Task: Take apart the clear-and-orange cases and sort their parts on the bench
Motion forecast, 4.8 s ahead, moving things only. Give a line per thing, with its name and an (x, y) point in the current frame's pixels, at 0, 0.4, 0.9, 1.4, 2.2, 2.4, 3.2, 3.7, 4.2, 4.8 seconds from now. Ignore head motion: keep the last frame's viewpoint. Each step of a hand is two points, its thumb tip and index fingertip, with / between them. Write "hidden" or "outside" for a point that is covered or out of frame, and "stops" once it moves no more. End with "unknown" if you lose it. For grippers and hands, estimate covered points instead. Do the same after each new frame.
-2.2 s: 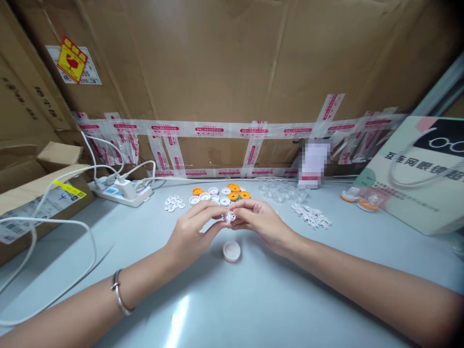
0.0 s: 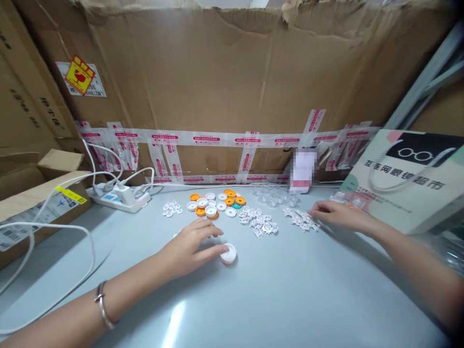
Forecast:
white round cap insert: (228, 252) (227, 251) (226, 251) (228, 250) (228, 204) (211, 197) stops
left hand: (224, 247)/(225, 237) (230, 264)/(231, 236) (228, 268)/(230, 242) (231, 264)/(226, 249) (222, 262)/(228, 249) (223, 261)/(229, 249) (222, 262)/(228, 250) (223, 262)/(229, 249) (223, 262)/(229, 250) (225, 262)/(229, 244)
right hand: (306, 211)/(315, 217) (247, 224)/(237, 215) (257, 231)/(247, 223) (223, 269)/(229, 250) (227, 208)/(224, 199) (213, 201)/(211, 195) (219, 204)/(215, 194) (230, 210)/(223, 201) (236, 196)/(223, 196) (231, 265)/(225, 245)

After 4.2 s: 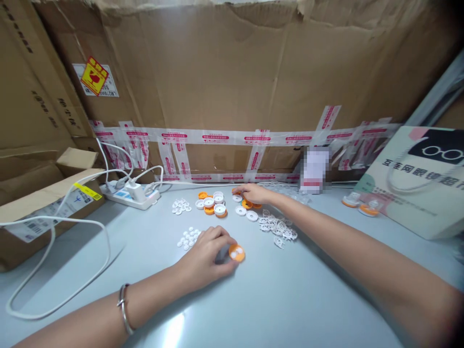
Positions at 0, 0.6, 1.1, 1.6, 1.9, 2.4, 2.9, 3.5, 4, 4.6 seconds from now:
small white gear: (234, 255) (233, 254) hidden hidden hidden (185, 224) hidden hidden hidden hidden
small white gear: (240, 250) (241, 251) (242, 251) (241, 253) (241, 252) (241, 251) (240, 250) (238, 251) (238, 248) (236, 239)
left hand: (235, 261)/(240, 249) (237, 261)/(241, 244) (236, 254)/(236, 254) (226, 254)/(225, 261) (224, 255)/(228, 260) (183, 222)/(183, 228) (214, 231)/(216, 226) (240, 261)/(235, 250) (239, 257)/(236, 248) (233, 237)/(237, 241)
right hand: (245, 195)/(232, 195) (244, 264)/(236, 244) (239, 262)/(236, 251) (238, 260)/(236, 253) (238, 261)/(236, 253) (240, 261)/(234, 251) (239, 260)/(230, 242) (240, 251)/(237, 253) (240, 249)/(239, 247) (236, 236)/(239, 237)

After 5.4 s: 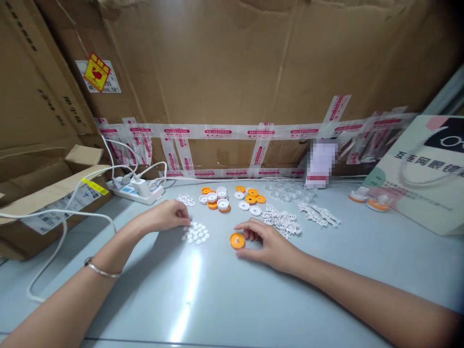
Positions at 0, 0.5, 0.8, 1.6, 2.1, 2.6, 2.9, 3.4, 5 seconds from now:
orange case cap: (237, 241) (239, 242) (241, 241) (240, 242) (244, 213) (261, 192) (262, 198) (259, 201) (263, 204)
white center gear wheel: hidden hidden hidden hidden (237, 241) (237, 241) (238, 240) (203, 205) (179, 202)
orange case cap with white insert: (358, 197) (358, 197) (358, 197) (358, 197) (358, 197) (358, 197) (358, 197) (358, 197) (362, 237)
clear case cup: (362, 191) (362, 191) (362, 191) (362, 191) (362, 191) (362, 191) (362, 191) (362, 191) (368, 230)
clear-and-orange lens case: (379, 203) (379, 203) (379, 203) (379, 203) (379, 203) (379, 203) (379, 203) (379, 203) (384, 250)
left hand: (193, 222)/(189, 224) (236, 238)/(235, 240) (236, 241)/(231, 244) (234, 231)/(230, 235) (163, 211)/(162, 216) (172, 211)/(170, 216) (231, 237)/(235, 236) (201, 208)/(203, 211) (179, 202)/(176, 203)
right hand: (240, 253)/(236, 233) (238, 248)/(237, 240) (240, 247)/(237, 238) (241, 248)/(239, 237) (245, 219)/(242, 209) (260, 193)/(262, 189) (260, 201)/(261, 197) (260, 206)/(260, 200) (353, 233)/(351, 230)

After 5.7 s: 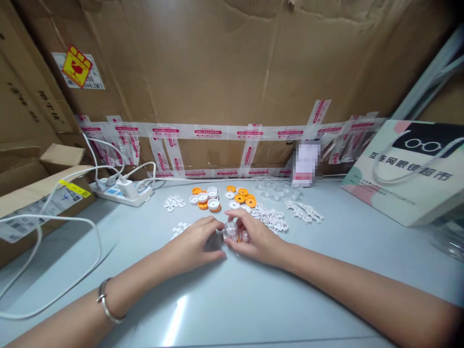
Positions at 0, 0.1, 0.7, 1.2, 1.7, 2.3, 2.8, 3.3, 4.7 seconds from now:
orange case cap with white insert: (230, 234) (232, 236) (224, 238) (231, 255) (227, 246) (226, 242) (226, 241) (225, 241) (231, 245)
clear case cup: (231, 227) (234, 227) (225, 234) (235, 251) (230, 241) (255, 204) (279, 176) (259, 186) hidden
white lens holder stem: hidden hidden hidden hidden hidden (226, 234) (226, 234) (225, 234) (230, 215)
left hand: (224, 253)/(227, 234) (230, 256)/(232, 233) (233, 246)/(223, 239) (232, 267)/(231, 256) (226, 253)/(230, 244) (228, 248)/(228, 238) (228, 248)/(230, 238) (228, 249)/(230, 238) (230, 241)/(228, 218)
right hand: (230, 242)/(225, 215) (231, 241)/(227, 213) (231, 243)/(235, 208) (224, 264)/(233, 249) (229, 247)/(224, 237) (258, 208)/(253, 193) (275, 181)/(275, 170) (256, 190)/(255, 183) (234, 216)/(235, 219)

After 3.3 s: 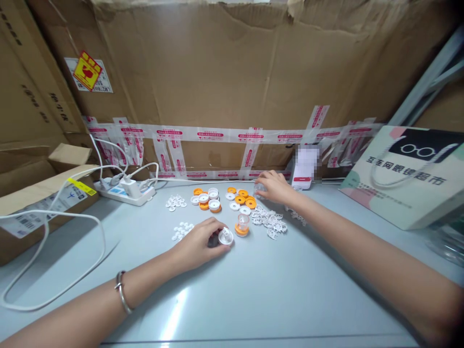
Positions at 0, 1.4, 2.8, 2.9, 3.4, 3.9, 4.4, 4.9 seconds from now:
white lens holder stem: (225, 233) (232, 213) (233, 221) (233, 223) (233, 225) (233, 222) (225, 215) (222, 207)
white lens basket cover: hidden hidden (236, 223) (236, 224) (236, 226) (236, 222) (244, 205) (281, 215)
white lens basket cover: hidden hidden hidden hidden hidden hidden (224, 214) (222, 205)
left hand: (228, 246)/(231, 236) (231, 239)/(229, 217) (228, 226)/(238, 218) (228, 227)/(238, 219) (228, 232)/(236, 223) (229, 226)/(239, 218) (225, 221)/(230, 213) (220, 213)/(228, 201)
right hand: (256, 191)/(256, 184) (235, 214)/(236, 217) (235, 220)/(225, 218) (236, 222)/(225, 220) (235, 225)/(223, 222) (235, 215)/(227, 216) (245, 200)/(244, 204) (280, 215)/(283, 215)

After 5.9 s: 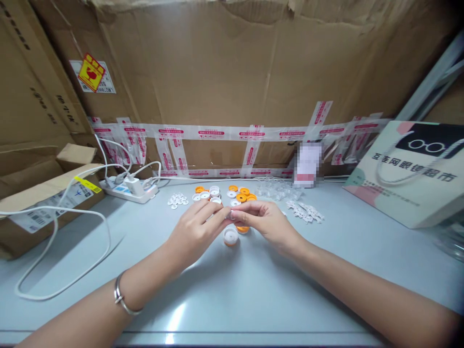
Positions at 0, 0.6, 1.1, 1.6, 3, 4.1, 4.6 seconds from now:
white lens holder stem: (230, 215) (232, 215) (232, 216) (225, 206) (228, 212) (308, 201) hidden
white lens basket cover: (232, 215) (234, 215) (236, 215) (275, 208) hidden hidden hidden
left hand: (228, 220)/(233, 211) (224, 225)/(236, 215) (227, 225)/(238, 219) (219, 210)/(224, 209) (223, 215)/(227, 214) (236, 248)/(235, 218) (232, 258)/(230, 224)
right hand: (234, 213)/(229, 212) (234, 216)/(227, 209) (234, 213)/(231, 213) (277, 207)/(276, 208) (261, 211)/(259, 213) (307, 200)/(307, 200) (292, 195)/(299, 196)

